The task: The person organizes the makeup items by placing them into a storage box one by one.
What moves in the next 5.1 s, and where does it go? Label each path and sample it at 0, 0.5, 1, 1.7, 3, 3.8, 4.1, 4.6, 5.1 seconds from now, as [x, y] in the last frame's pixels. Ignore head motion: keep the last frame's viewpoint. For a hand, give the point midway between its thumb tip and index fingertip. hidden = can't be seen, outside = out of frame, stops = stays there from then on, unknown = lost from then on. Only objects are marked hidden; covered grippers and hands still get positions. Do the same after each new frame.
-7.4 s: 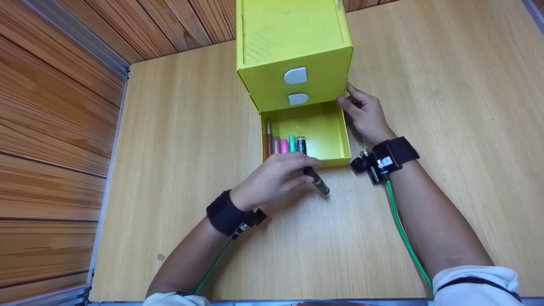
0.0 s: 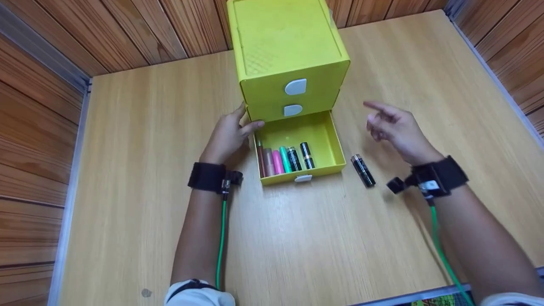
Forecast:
black lipstick tube with silver end: [363, 171] [363, 172] [360, 169] [335, 137] [309, 155] [308, 157] [307, 157] [312, 154] [312, 154]
right hand: [370, 111] [360, 160] [355, 161] [337, 125] [311, 146] [312, 151] [311, 150] [313, 144] [337, 133]

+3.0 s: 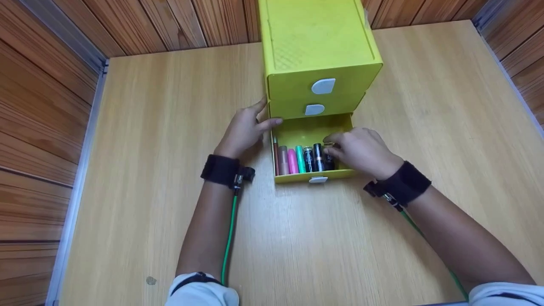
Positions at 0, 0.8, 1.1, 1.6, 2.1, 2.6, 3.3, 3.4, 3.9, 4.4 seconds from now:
yellow-green drawer with white handle: [314, 150] [314, 150] [314, 150] [314, 150] [314, 150] [314, 150] [314, 150] [314, 150] [315, 148] [314, 136]
left hand: [277, 108] [277, 108] [278, 107] [278, 107] [278, 108] [273, 135] [272, 188] [273, 187] [278, 179] [277, 164]
right hand: [328, 148] [329, 153] [328, 152] [330, 146] [357, 137] [376, 154] [367, 178] [367, 176] [365, 173] [364, 158]

